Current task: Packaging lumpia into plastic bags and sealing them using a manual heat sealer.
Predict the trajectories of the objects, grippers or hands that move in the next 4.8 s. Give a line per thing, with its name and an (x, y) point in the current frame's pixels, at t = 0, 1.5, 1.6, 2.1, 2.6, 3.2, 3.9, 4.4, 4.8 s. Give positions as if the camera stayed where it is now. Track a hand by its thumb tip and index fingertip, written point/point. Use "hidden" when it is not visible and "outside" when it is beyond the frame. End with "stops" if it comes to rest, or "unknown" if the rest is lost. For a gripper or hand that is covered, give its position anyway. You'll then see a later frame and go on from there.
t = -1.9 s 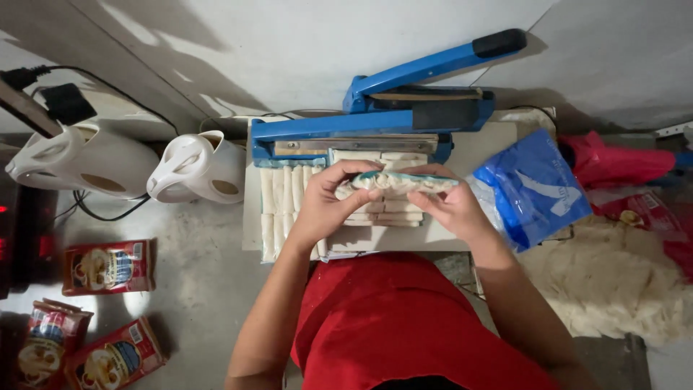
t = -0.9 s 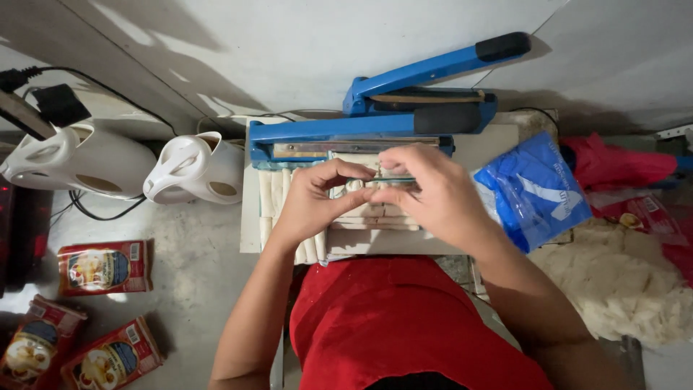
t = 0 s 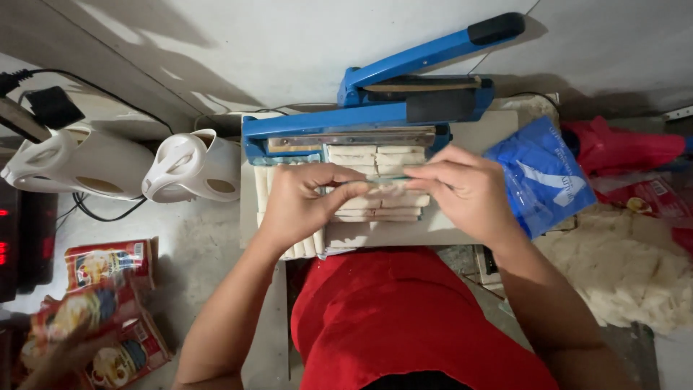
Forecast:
clear bag of lumpia: (384, 191) (382, 169) stops
left hand: (373, 183)/(368, 180) (422, 182)/(402, 139) (419, 179)/(401, 138) stops
right hand: (409, 177)/(405, 173) (418, 102)/(421, 113) (459, 75)/(458, 86) (414, 74)/(419, 85) (409, 79)/(417, 94) (404, 81)/(412, 102) stops

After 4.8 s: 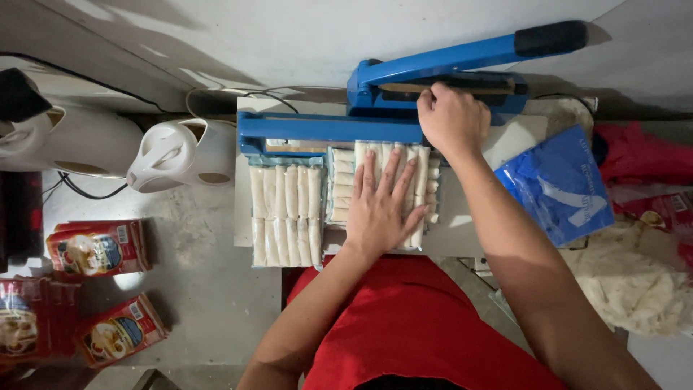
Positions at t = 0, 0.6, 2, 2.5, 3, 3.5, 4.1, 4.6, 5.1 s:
clear bag of lumpia: (390, 193) (389, 192) (400, 196) (394, 229) (417, 291) (300, 235) (295, 218) (294, 220) (378, 214)
clear bag of lumpia: (341, 184) (341, 184) (341, 184) (341, 184) (341, 184) (341, 184) (382, 195) (386, 209) (515, 223)
stack of bagged lumpia: (286, 212) (286, 212) (286, 212) (286, 212) (286, 212) (290, 217) (295, 222) (293, 224) (376, 219)
stack of bagged lumpia: (339, 197) (339, 197) (339, 197) (339, 197) (339, 197) (339, 197) (381, 201) (388, 222) (518, 241)
blue heat sealer with black handle: (353, 131) (353, 132) (367, 139) stops
left hand: (427, 209)/(414, 160) (427, 213)/(413, 168) (417, 247)/(432, 231) (339, 214)/(321, 185) (330, 242)/(309, 205) (301, 230)/(283, 214) (280, 205)/(261, 191) (283, 209)/(272, 198) (361, 243)/(305, 237)
right hand: (425, 95)/(431, 108) (422, 94)/(428, 108) (453, 173)/(442, 187) (399, 255)/(412, 206) (435, 317)/(444, 257) (453, 187)/(454, 182) (416, 172)/(409, 187) (397, 199)/(417, 180) (538, 241)/(533, 232)

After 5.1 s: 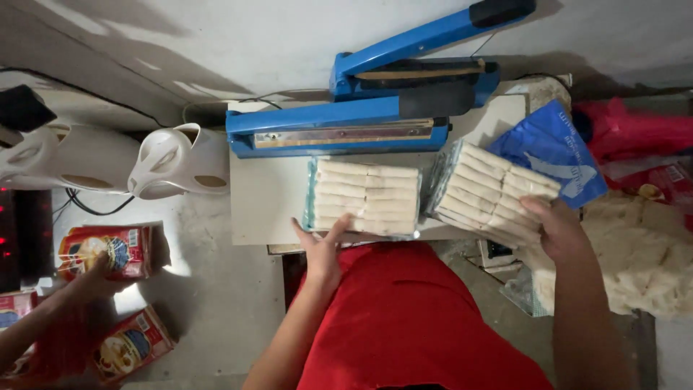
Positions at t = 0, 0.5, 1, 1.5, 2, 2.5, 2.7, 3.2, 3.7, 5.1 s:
clear bag of lumpia: (364, 196) (362, 192) (372, 170) (378, 173) (370, 170) (375, 217) stops
clear bag of lumpia: (498, 192) (504, 193) (504, 193) (501, 194) (511, 190) (431, 195) (392, 171) (377, 168) (373, 169) (401, 166)
stack of bagged lumpia: (364, 202) (361, 197) (371, 178) (376, 178) (370, 175) (378, 226) stops
left hand: (347, 219)/(296, 224) (339, 188)/(311, 183) (346, 168)/(327, 165) (411, 197)/(411, 155) (414, 197)/(408, 149) (409, 215)/(408, 195) (384, 191)/(370, 159) (370, 177)/(359, 143) (344, 149)/(342, 140) (408, 175)/(418, 163)
right hand: (521, 205)/(516, 198) (384, 164)/(400, 181) (407, 153)/(421, 165) (525, 191)/(534, 160) (540, 204)/(553, 185) (435, 233)/(445, 160) (408, 186)/(415, 151) (387, 179)/(368, 164) (391, 167)/(363, 163) (446, 143)/(438, 153)

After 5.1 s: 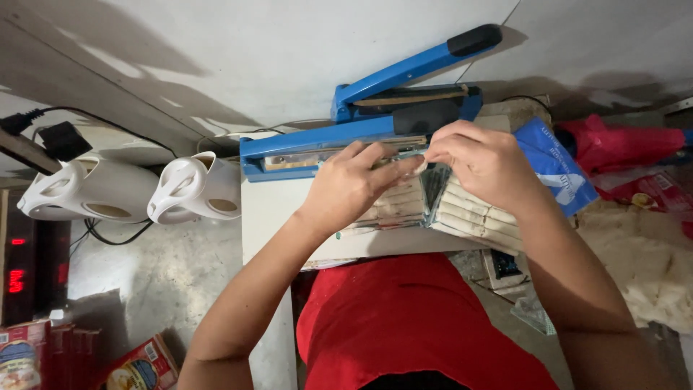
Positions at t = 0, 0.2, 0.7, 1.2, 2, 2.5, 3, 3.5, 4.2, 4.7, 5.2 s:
clear bag of lumpia: (398, 168) (399, 168) (394, 168) (404, 168) (384, 213) (379, 189) (378, 182) (376, 180) (376, 177) (358, 73) (358, 73)
blue heat sealer with black handle: (344, 138) (344, 138) (344, 138) (344, 138) (344, 138) (344, 138) (344, 138) (344, 138) (334, 134) (331, 133) (331, 140)
left hand: (405, 176)/(413, 164) (406, 179)/(408, 168) (403, 177)/(418, 166) (411, 177)/(411, 135) (371, 173)/(364, 170) (410, 188)/(394, 156) (419, 192)/(394, 146) (416, 193)/(392, 148) (415, 187)/(392, 146) (364, 136)/(362, 87) (319, 111)/(322, 63)
right hand: (436, 148)/(430, 156) (434, 147)/(429, 156) (433, 146)/(429, 156) (407, 184)/(415, 150) (411, 169)/(408, 168) (389, 140)/(394, 141) (395, 127)/(403, 118) (405, 98)/(420, 115) (383, 90)/(398, 108) (377, 95)/(407, 125) (389, 97)/(400, 119)

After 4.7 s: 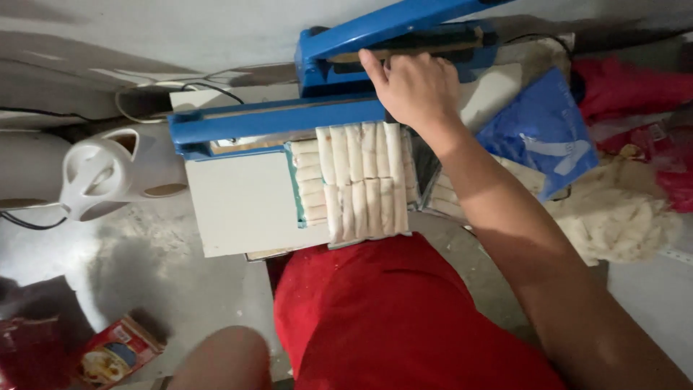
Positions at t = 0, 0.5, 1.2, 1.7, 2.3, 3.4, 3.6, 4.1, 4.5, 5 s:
clear bag of lumpia: (364, 181) (364, 181) (364, 181) (364, 181) (361, 185) (364, 187) (368, 193) (367, 234) (380, 275) (383, 283)
blue heat sealer with black handle: (301, 120) (302, 128) (300, 132) (298, 128) (296, 125) (312, 135) stops
right hand: (365, 59)/(404, 104) (381, 62)/(394, 92) (389, 67)/(400, 91) (374, 65)/(402, 104) (387, 59)/(396, 83) (491, 113)/(482, 103) (423, 154)/(416, 162) (376, 252)/(388, 196) (402, 297)/(407, 231) (404, 301)/(403, 247)

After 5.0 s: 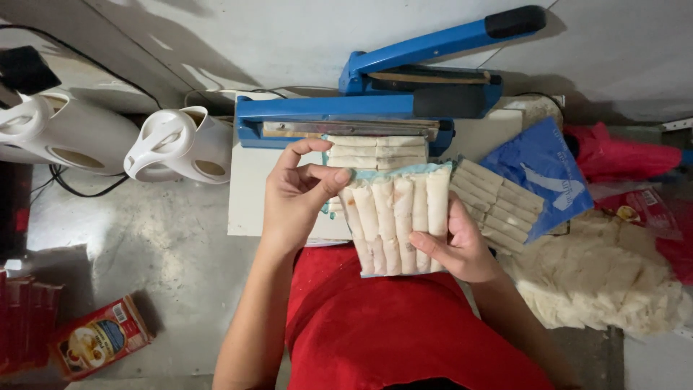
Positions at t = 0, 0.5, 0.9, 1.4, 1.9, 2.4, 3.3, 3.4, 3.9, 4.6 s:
clear bag of lumpia: (398, 219) (391, 216) (386, 186) (377, 169) (377, 170) (376, 172) (377, 164) stops
left hand: (347, 174)/(328, 148) (400, 165)/(390, 131) (361, 177)/(342, 148) (399, 172)/(395, 145) (419, 190)/(405, 145) (412, 189)/(403, 145) (413, 183)/(405, 138) stops
right hand: (415, 235)/(419, 188) (401, 229)/(402, 184) (390, 185)/(421, 146) (400, 174)/(407, 144) (434, 143)/(427, 137) (433, 70)/(431, 78) (418, 66)/(425, 100) (418, 62)/(425, 100) (422, 69)/(424, 91) (423, 76)/(425, 95)

